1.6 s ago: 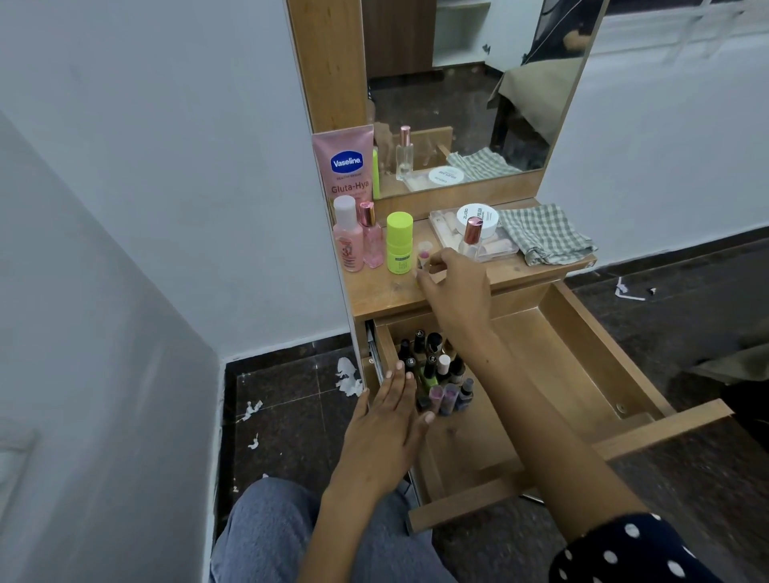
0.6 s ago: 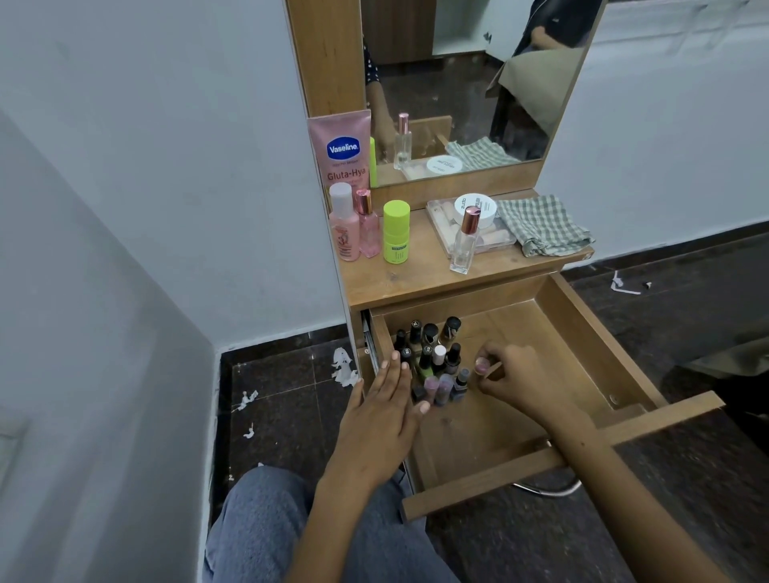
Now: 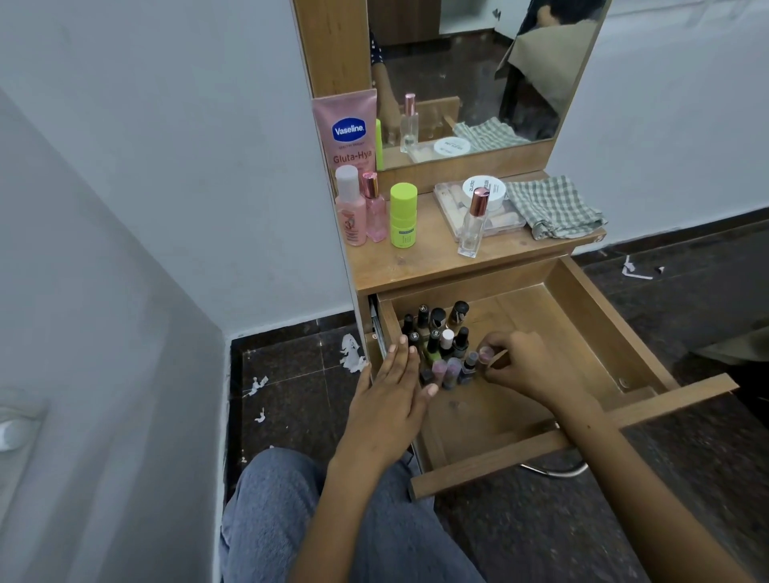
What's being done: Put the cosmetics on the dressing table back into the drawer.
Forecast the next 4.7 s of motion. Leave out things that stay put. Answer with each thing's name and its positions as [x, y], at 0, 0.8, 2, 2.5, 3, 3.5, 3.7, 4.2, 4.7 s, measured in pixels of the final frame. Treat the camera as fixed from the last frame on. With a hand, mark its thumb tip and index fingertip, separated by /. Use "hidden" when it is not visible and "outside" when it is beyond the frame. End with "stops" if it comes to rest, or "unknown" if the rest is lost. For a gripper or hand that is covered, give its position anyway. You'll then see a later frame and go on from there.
clear perfume bottle with rose-gold cap: [473, 224] [473, 224] [451, 359] [461, 390] [441, 396] stops
left hand: [431, 383]/[413, 340] [416, 361]/[403, 331] [447, 348]/[437, 331] [435, 358]/[434, 316] [413, 359]/[421, 338] [404, 359]/[412, 341] [403, 356]/[410, 338] [376, 262]/[362, 242] [374, 196]/[376, 167]
right hand: [486, 371]/[483, 363] [500, 327]/[489, 314] [438, 386]/[442, 351] [452, 402]/[456, 379] [437, 403]/[432, 381] [439, 407]/[434, 385] [451, 398]/[442, 380] [443, 322]/[443, 313] [440, 310]/[440, 307]

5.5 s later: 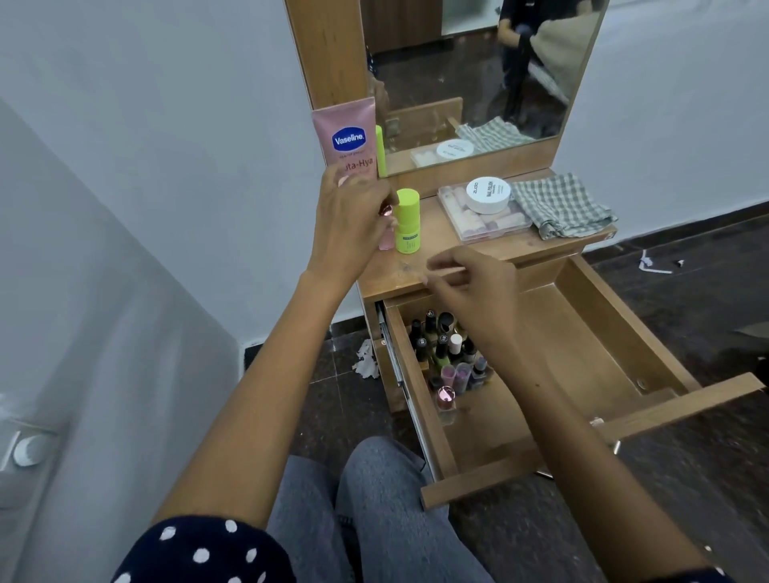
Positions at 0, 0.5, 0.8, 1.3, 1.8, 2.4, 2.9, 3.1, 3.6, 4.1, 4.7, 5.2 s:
pink perfume bottle with metallic cap: [386, 226] [398, 254] [407, 260] [425, 284] [468, 333] [496, 382] [476, 398] [472, 402] stops
lime green roll-on bottle: [407, 221] [407, 221] [407, 221] [407, 221] [407, 221] [407, 221] [407, 221] [407, 221] [407, 221] [407, 221] [410, 212] [475, 301]
left hand: [389, 210]/[385, 201] [408, 258]/[404, 247] [418, 259]/[414, 248] [441, 307]/[411, 258] [478, 346]/[466, 328] [452, 401]/[444, 378] [450, 409]/[446, 384] [447, 413]/[446, 385] [448, 410]/[447, 380] [414, 323]/[405, 309] [422, 231]/[410, 188] [488, 306]/[478, 279]
right hand: [423, 276]/[429, 264] [407, 261]/[404, 246] [406, 261]/[414, 248] [426, 283]/[442, 261] [464, 337]/[471, 278] [493, 379]/[498, 354] [472, 405]/[484, 370] [459, 401]/[474, 375] [470, 404]/[472, 402] [457, 329]/[455, 327] [433, 292]/[430, 290] [475, 315]/[479, 281]

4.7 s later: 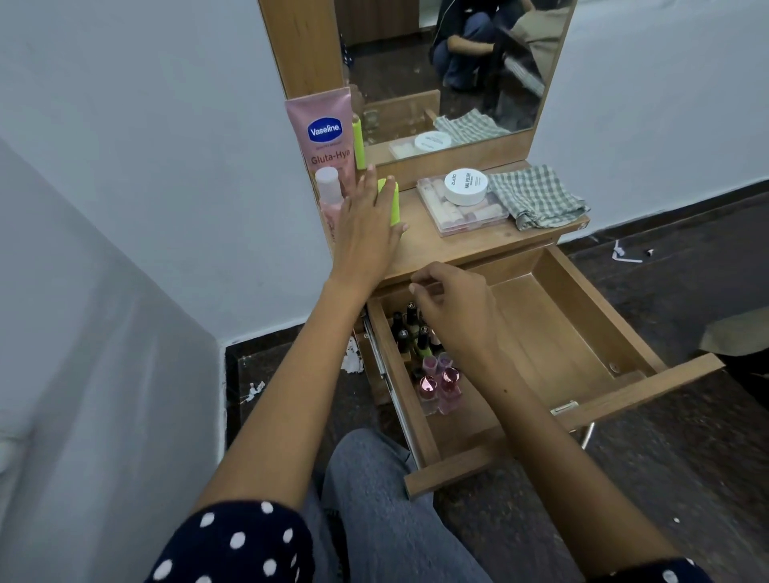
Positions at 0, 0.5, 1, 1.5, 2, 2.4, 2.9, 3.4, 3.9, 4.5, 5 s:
lime green roll-on bottle: [389, 203] [455, 291] [489, 365] [472, 381] stops
pink bottle with white cap: [332, 204] [332, 204] [332, 204] [332, 204] [332, 204] [332, 204] [342, 208] [466, 329] [486, 408] [471, 420] [471, 420]
left hand: [401, 223]/[389, 180] [468, 295]/[458, 269] [446, 381]/[441, 360] [457, 389]/[452, 365] [432, 345]/[428, 333] [361, 250]/[333, 230] [362, 224]/[332, 213] [466, 349]/[449, 313] [423, 335]/[413, 313] [437, 296]/[409, 263] [436, 299]/[408, 260]
right hand: [414, 283]/[411, 281] [455, 305]/[459, 271] [482, 385]/[493, 353] [467, 398]/[473, 361] [497, 372]/[484, 346] [421, 296]/[420, 286] [422, 279]/[425, 272] [489, 323]/[487, 305] [504, 401]/[502, 374] [493, 308]/[495, 313] [436, 206]/[453, 186]

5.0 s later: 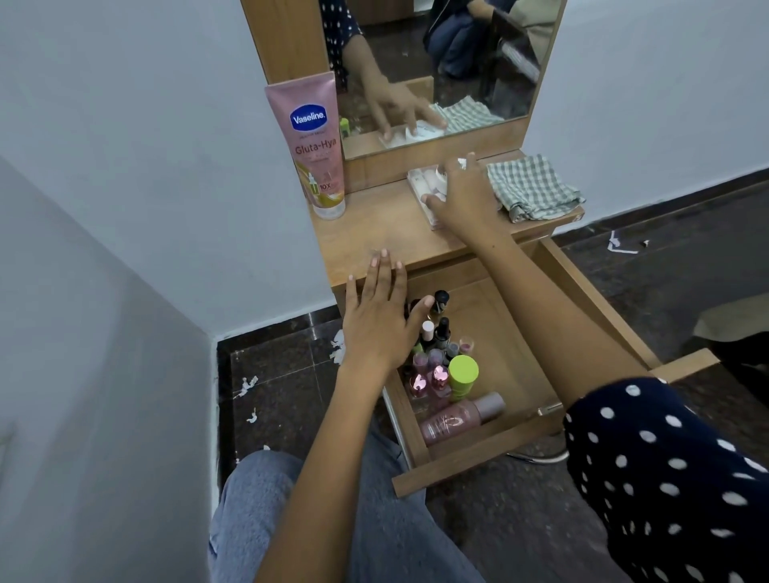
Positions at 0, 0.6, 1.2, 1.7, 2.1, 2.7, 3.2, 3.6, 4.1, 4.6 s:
round white jar: [457, 172] [386, 229] [378, 231] stops
clear plastic box: [435, 195] [435, 195] [446, 189] [434, 198] [426, 213] [460, 232] [519, 311] [510, 307] [523, 297] [522, 298]
right hand: [427, 198]/[445, 176] [374, 225]/[396, 229] [422, 210]/[469, 183] [408, 230]/[473, 179] [401, 250]/[449, 216] [442, 270]/[486, 236] [504, 327]/[543, 307] [496, 342]/[516, 297] [504, 338]/[497, 292] [452, 269]/[449, 259]

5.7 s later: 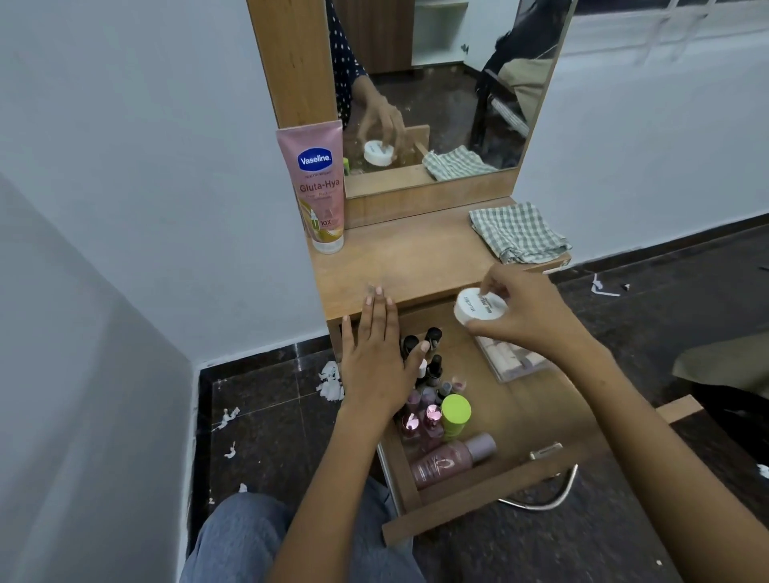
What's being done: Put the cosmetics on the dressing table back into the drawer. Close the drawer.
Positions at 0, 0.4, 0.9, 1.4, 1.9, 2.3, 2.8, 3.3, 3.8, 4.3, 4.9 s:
round white jar: [481, 309] [539, 391] [545, 392] [553, 394] stops
pink Vaseline lotion tube: [317, 184] [317, 184] [317, 184] [317, 184] [331, 184] [377, 182] [492, 258] [510, 365] [477, 364] [478, 371] [533, 547]
wooden drawer with metal handle: [494, 392] [494, 392] [494, 392] [494, 392] [494, 392] [494, 392] [494, 392] [494, 392] [494, 392] [494, 392] [499, 426]
left hand: [425, 339]/[387, 289] [421, 334]/[385, 289] [422, 333]/[386, 290] [346, 206]/[327, 154] [321, 171]/[314, 116] [386, 166]/[379, 164] [456, 225]/[456, 199] [419, 316]/[397, 281] [418, 321]/[398, 280] [418, 324]/[396, 282] [536, 477]/[509, 392]
right hand: [467, 328]/[484, 299] [528, 400]/[542, 383] [487, 354]/[501, 348] [382, 268]/[382, 263] [391, 267]/[391, 268] [391, 258]/[404, 238] [463, 301]/[508, 256] [490, 376]/[510, 341] [463, 361]/[485, 338] [474, 345]/[489, 330] [577, 428]/[574, 435]

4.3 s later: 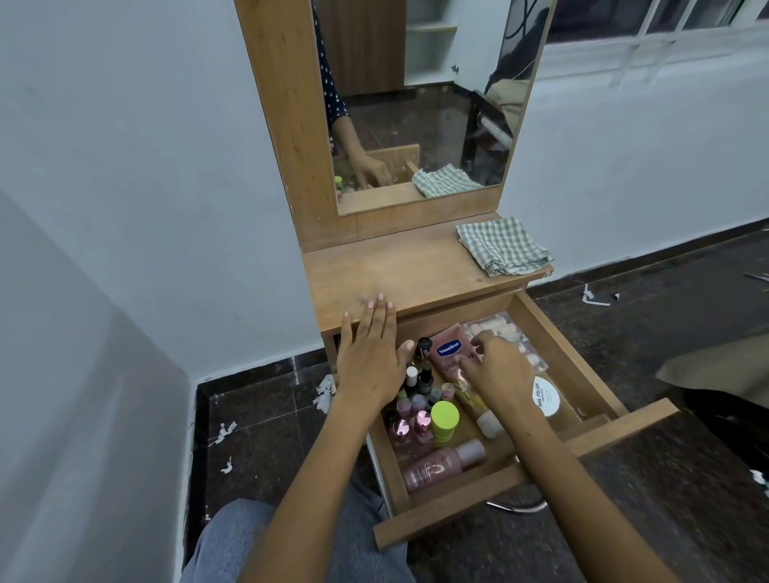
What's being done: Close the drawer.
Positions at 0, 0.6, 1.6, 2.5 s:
pink Vaseline lotion tube: [464, 376] [494, 518] [494, 518] hidden
wooden drawer with metal handle: [481, 397] [483, 427] [456, 366] [431, 325]
left hand: [408, 333]/[386, 294] [514, 472]/[488, 394] [460, 473]/[441, 420] [408, 364]/[389, 324]
right hand: [463, 353]/[477, 339] [555, 427]/[554, 434] [456, 458]/[462, 409] [412, 362]/[421, 325]

